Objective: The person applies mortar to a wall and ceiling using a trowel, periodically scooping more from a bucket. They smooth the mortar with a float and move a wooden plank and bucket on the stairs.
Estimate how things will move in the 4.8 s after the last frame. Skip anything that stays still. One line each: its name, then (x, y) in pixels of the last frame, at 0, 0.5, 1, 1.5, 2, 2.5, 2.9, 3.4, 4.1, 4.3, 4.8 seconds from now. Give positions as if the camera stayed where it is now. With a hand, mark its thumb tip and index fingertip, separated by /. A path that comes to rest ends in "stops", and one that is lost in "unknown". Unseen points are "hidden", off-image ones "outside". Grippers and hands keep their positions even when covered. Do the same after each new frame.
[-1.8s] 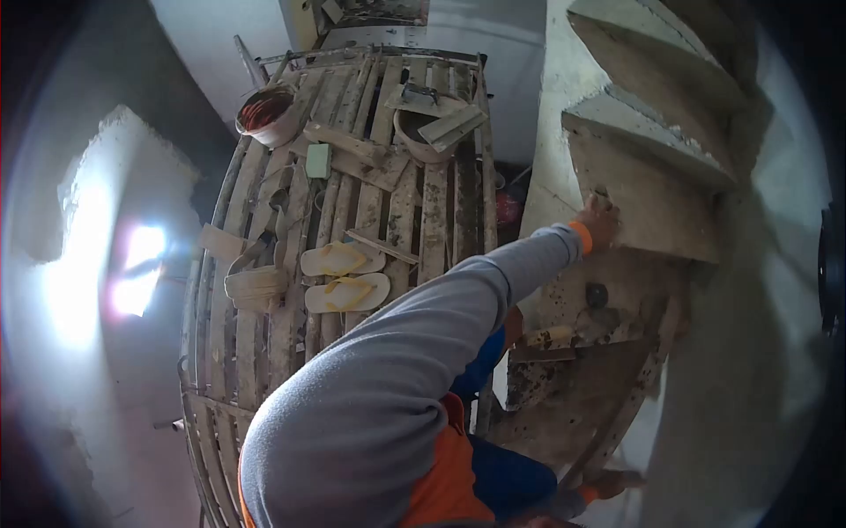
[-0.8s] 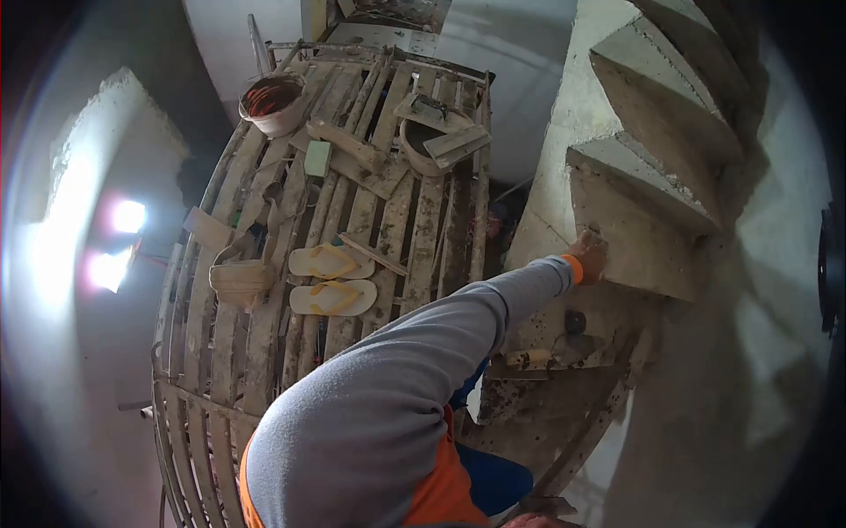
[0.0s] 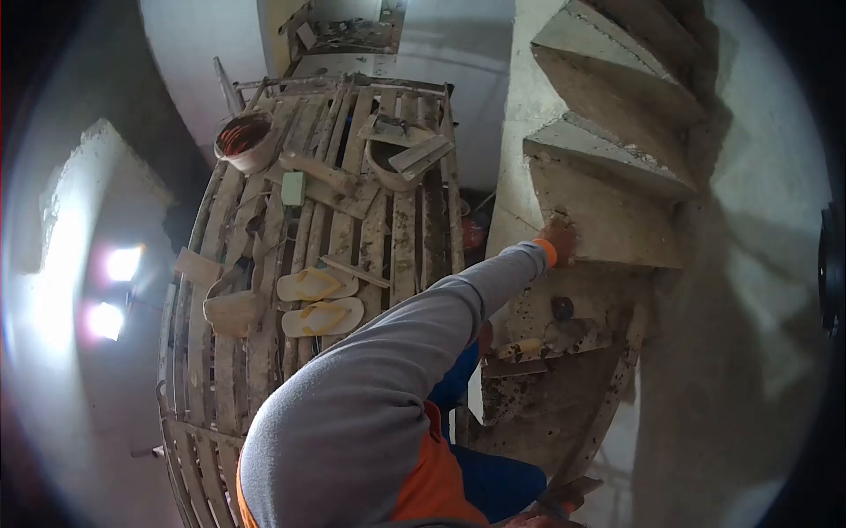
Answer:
flat steel finishing trowel with wooden handle: (580, 488) (584, 486) (584, 483) (582, 504) (558, 511) (558, 513) (558, 516) stops
left hand: (568, 263)/(573, 239) (562, 258)/(576, 238) (566, 263)/(579, 238) (571, 261)/(587, 238) (571, 259)/(586, 234) (555, 241)/(578, 220) (546, 231)/(557, 221) (540, 222)/(566, 215) (698, 377)/(711, 373) (750, 400)/(762, 400) unknown
right hand: (586, 467)/(591, 471) (586, 474)/(589, 479) (568, 486)/(569, 491) (571, 510)/(571, 512) (542, 524)/(554, 524) (544, 525)/(554, 525) stops

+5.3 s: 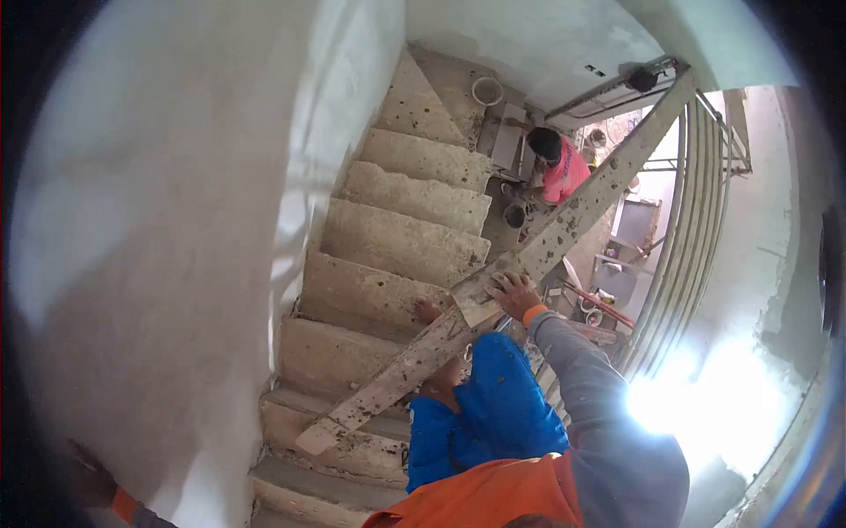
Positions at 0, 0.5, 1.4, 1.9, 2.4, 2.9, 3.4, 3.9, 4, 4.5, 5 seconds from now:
flat steel finishing trowel with wooden handle: (485, 294) (484, 295) (486, 294) (487, 292) (485, 286) (448, 266) (629, 298) (678, 382) (705, 394) (725, 525) hidden
right hand: (502, 298)/(488, 288) (503, 297)/(491, 287) (504, 298)/(490, 287) (503, 299)/(490, 286) (503, 296)/(491, 285) (458, 285)/(463, 270) (604, 317)/(622, 311) (662, 408)/(674, 401) (691, 422)/(705, 415) unknown

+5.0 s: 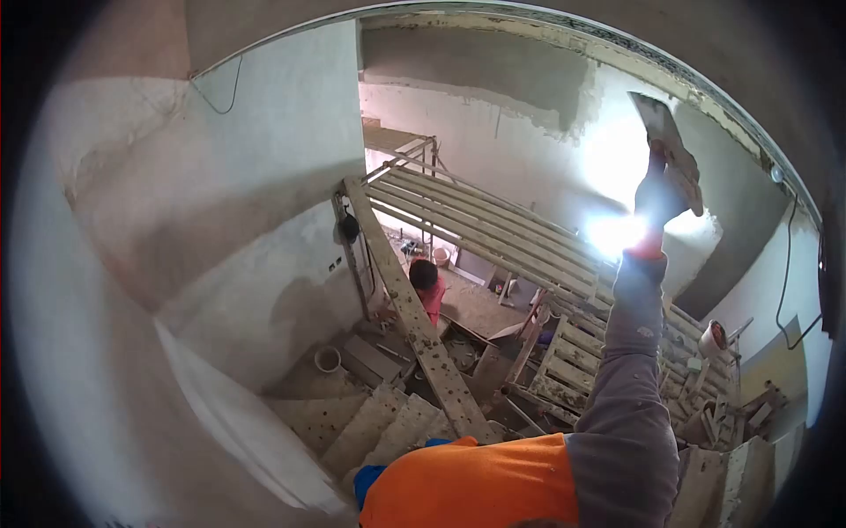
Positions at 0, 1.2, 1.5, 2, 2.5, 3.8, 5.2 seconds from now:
flat steel finishing trowel with wooden handle: (668, 149) (583, 102) (623, 67) (517, 27) (498, 20) (445, 10) hidden
right hand: (660, 144)/(671, 149) (575, 106)/(579, 108) (610, 67)/(622, 70) (506, 31)/(526, 27) (493, 26)/(507, 24) (441, 19)/(458, 9) unknown

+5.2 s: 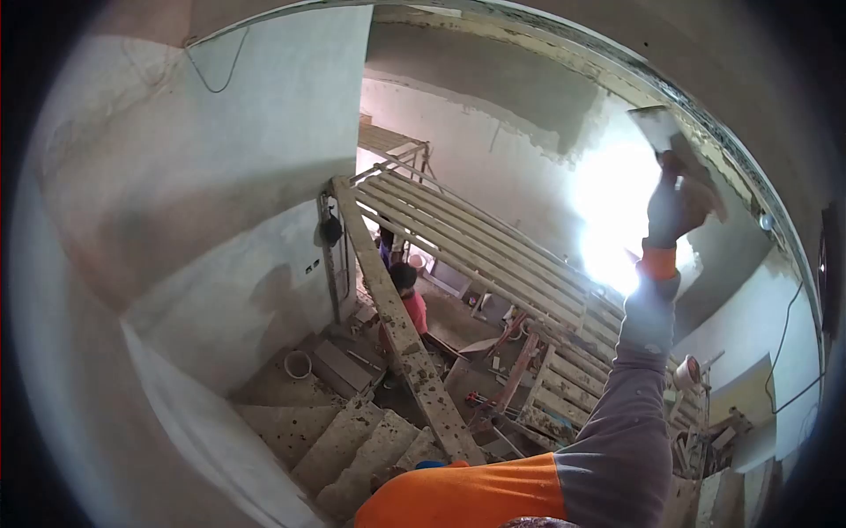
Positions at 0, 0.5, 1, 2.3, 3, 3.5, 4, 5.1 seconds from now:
flat steel finishing trowel with wooden handle: hidden hidden (765, 283) (451, 329) (564, 35) hidden hidden (533, 26)

